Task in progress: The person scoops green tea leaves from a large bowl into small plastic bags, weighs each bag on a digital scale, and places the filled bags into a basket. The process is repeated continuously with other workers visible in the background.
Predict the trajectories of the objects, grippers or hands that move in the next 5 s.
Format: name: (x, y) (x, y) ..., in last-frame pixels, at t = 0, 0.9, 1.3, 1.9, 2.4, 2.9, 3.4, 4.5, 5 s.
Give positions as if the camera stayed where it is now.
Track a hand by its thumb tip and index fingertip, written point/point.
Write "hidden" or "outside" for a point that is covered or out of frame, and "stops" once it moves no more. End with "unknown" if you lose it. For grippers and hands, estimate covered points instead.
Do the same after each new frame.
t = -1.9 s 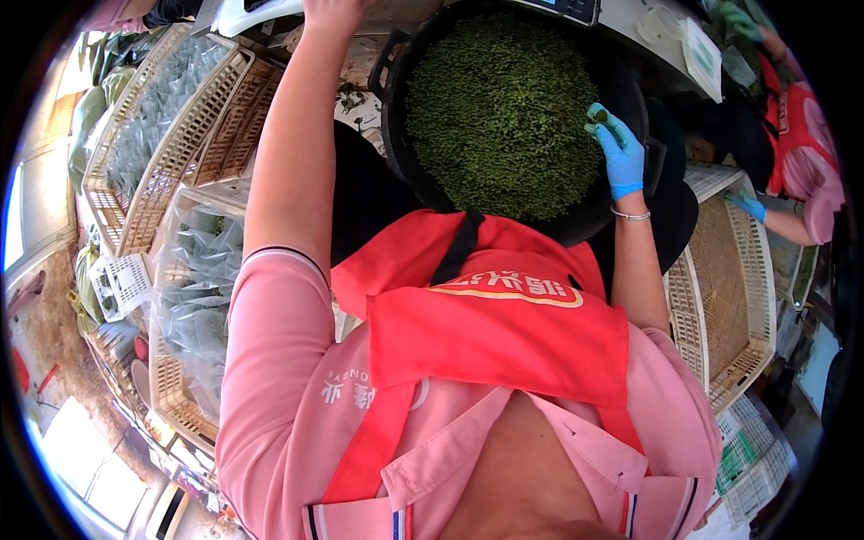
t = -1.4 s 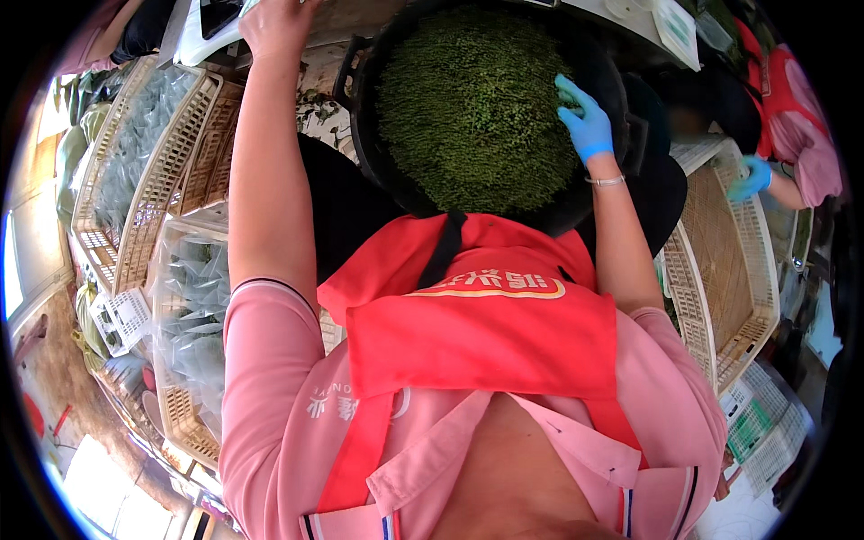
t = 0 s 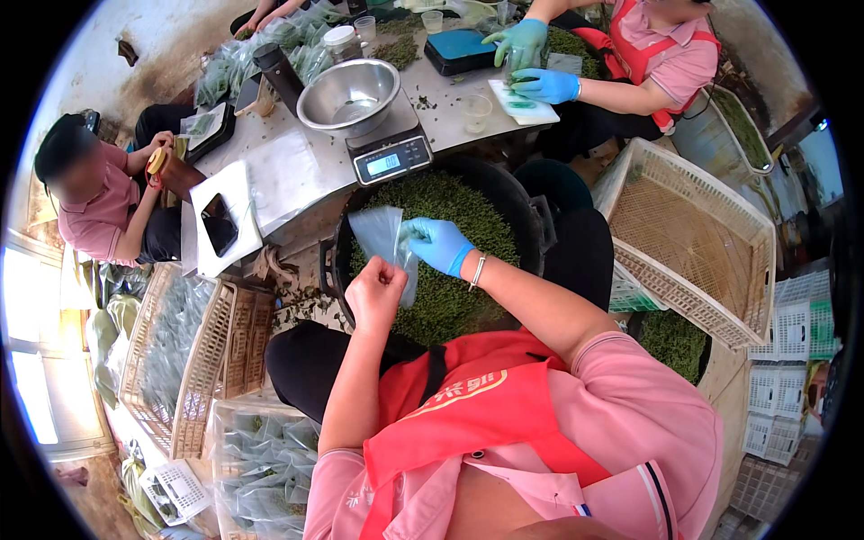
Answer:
clear plastic bag: (383, 246) (337, 262) (328, 279) (332, 276) (346, 279) (391, 268) (399, 264) (361, 258) (362, 260)
left hand: (399, 269)/(388, 280) (363, 284)/(357, 274) (312, 275)/(307, 276) (313, 271)/(313, 272) (343, 263)/(339, 263) (397, 247)/(389, 244) (386, 242)/(384, 243) (326, 236)/(326, 233) (325, 236)/(326, 236)
right hand: (403, 247)/(402, 229) (410, 261)/(407, 241) (418, 294)/(408, 253) (371, 274)/(358, 250) (422, 255)/(415, 245) (426, 220)/(413, 227) (417, 216)/(409, 203) (452, 292)/(439, 255) (432, 209)/(428, 182)

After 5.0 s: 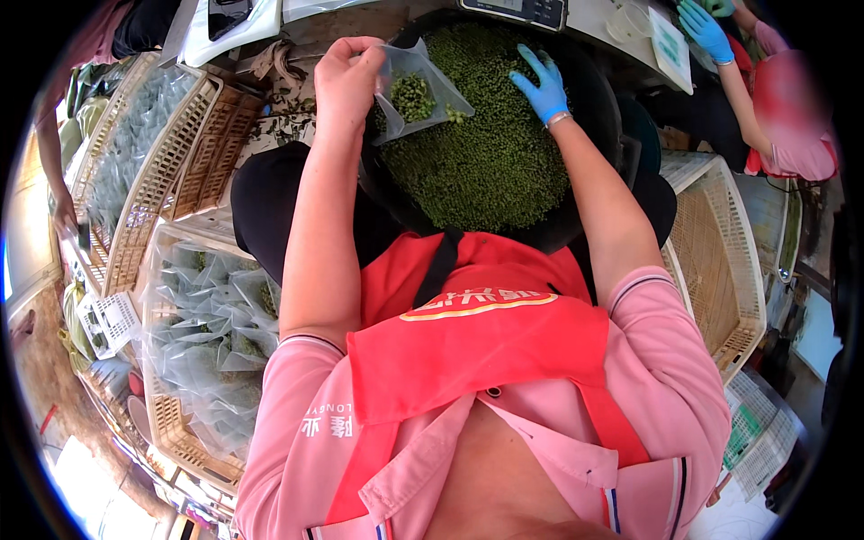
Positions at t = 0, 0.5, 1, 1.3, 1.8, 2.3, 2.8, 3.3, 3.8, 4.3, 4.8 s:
clear plastic bag: (416, 92) (426, 98) (476, 107) (456, 97) (420, 64) (401, 54) (392, 58) (389, 64) (398, 62) (393, 63) (391, 58)
left hand: (380, 43)/(379, 43) (412, 43)/(406, 44) (479, 58)/(458, 60) (447, 47)/(436, 55) (380, 9)/(377, 16) (352, 5)/(353, 16) (346, 9)/(347, 17) (331, 20)/(332, 20) (344, 15)/(347, 18) (340, 15)/(340, 18) (332, 6)/(340, 14)
right hand: (511, 75)/(521, 47) (477, 111)/(474, 97) (519, 44)/(501, 35) (500, 72)/(474, 55) (571, 81)/(562, 85) (539, 70)/(536, 81) (495, 157)/(480, 134) (513, 76)/(512, 74) (508, 178)/(481, 151) (470, 177)/(481, 139) (402, 106)/(398, 73)

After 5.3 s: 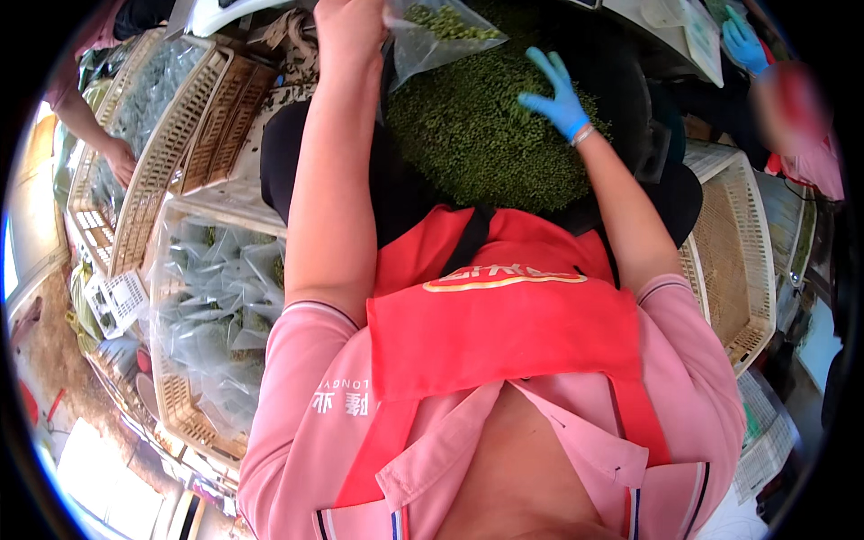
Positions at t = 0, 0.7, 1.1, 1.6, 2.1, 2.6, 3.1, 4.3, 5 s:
clear plastic bag: (435, 32) (496, 65) (524, 74) (503, 75) (506, 72) (479, 61) (451, 62) (580, 112) (625, 79)
large handful of green sprigs: hidden (559, 107) (627, 69) (544, 24) (535, 41) (496, 17) (459, 14) hidden hidden
left hand: outside (493, 5)/(489, 6) (542, 21)/(522, 24) (509, 5)/(513, 8) (509, 4)/(507, 11) outside outside (403, 128)/(403, 118) (440, 101)/(437, 100)
right hand: (519, 99)/(530, 54) (565, 81)/(560, 75) (667, 36)/(631, 9) (541, 33)/outside (540, 50)/(546, 31) (550, 55)/(519, 12) (502, 73)/(470, 23) (622, 75)/(612, 82) (713, 65)/(693, 59)

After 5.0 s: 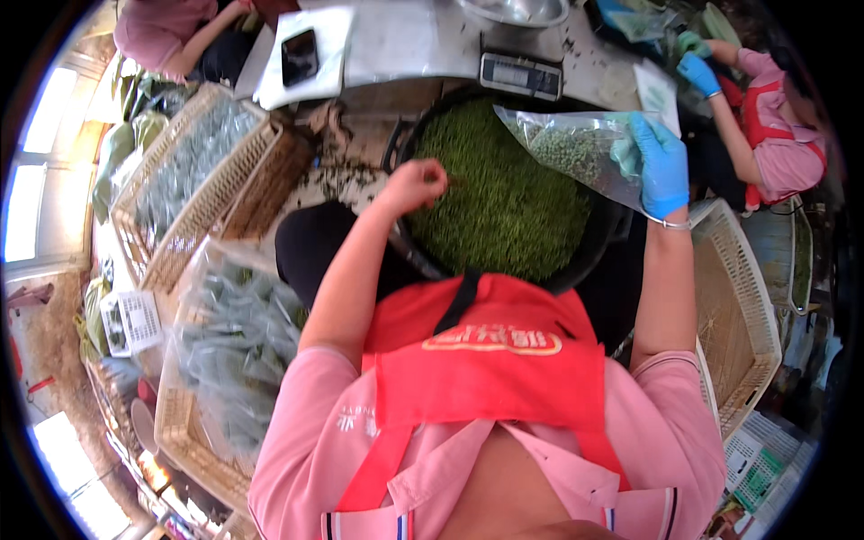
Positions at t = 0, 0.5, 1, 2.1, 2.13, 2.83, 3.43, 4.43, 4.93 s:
clear plastic bag: (574, 150) outside stops
left hand: (445, 185)/(442, 185) (424, 139)/(423, 137) (300, 134)/(297, 133) (300, 185)/(298, 186) (305, 190)/(302, 190) (319, 181)/(320, 181) outside (422, 137)/(420, 131) (430, 143)/(427, 137)
right hand: (634, 116)/(620, 117) outside (498, 213)/(501, 177) (521, 225)/(517, 211) (521, 229)/(518, 214) (529, 222)/(524, 213) (542, 218)/(540, 208) (604, 48)/(602, 33) (577, 28)/(569, 15)

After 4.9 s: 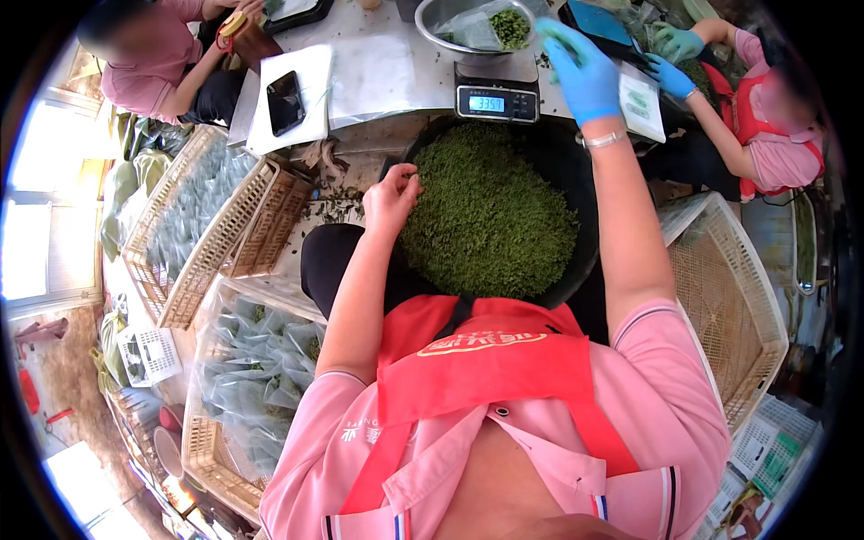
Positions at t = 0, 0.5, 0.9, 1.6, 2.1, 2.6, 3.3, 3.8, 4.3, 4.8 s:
small clear plastic cup: (595, 101) (595, 101) (596, 99) (599, 97) (600, 70) (626, 143) (640, 208) (639, 198) (638, 187) (636, 173)
left hand: (416, 180)/(413, 172) (472, 225)/(470, 200) (466, 202)/(469, 203) (450, 227)/(445, 210) (453, 219)/(449, 219) (456, 221)/(455, 220) (466, 239)/(465, 233) (449, 253)/(449, 248) (450, 250)/(452, 248) (471, 238)/(472, 231)
right hand: (543, 51)/(535, 37) (482, 223)/(477, 213) (548, 109)/(545, 90) (587, 102)/(620, 93) (585, 80)/(607, 56) (549, 6)/outside (635, 210)/(640, 193) (594, 220)/(596, 221) (579, 223)/(581, 207) (628, 189)/(639, 159)

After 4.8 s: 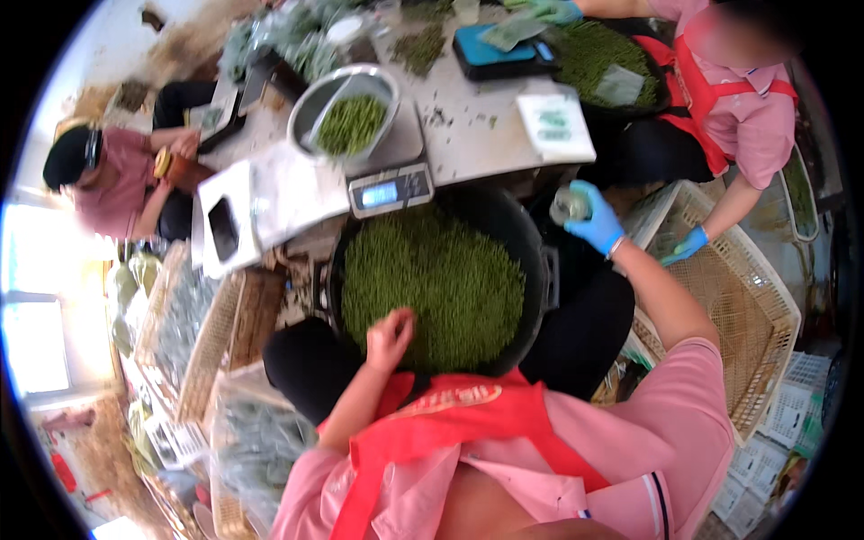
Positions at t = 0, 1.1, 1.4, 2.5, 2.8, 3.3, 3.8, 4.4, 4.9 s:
clear plastic bag: (348, 121) (341, 114) (310, 123) (421, 323) (430, 319) (213, 434) (266, 478) hidden hidden
small clear plastic cup: (570, 207) (506, 165) (485, 152) stops
left hand: (409, 322)/(409, 315) (344, 283)/(340, 273) (328, 277)/(294, 264) (428, 348)/(398, 315) (430, 349)/(404, 320) (219, 451)/(218, 441) (249, 498)/(247, 497) (265, 310)/(250, 293) (319, 249)/(315, 244)
right hand: (567, 224)/(574, 185) (332, 132)/(337, 113) (304, 147)/(308, 138) (438, 361)/(420, 337) (441, 361)/(427, 341) (419, 325)/(397, 308) (413, 332)/(400, 315) (425, 322)/(409, 298) (443, 300)/(438, 274)

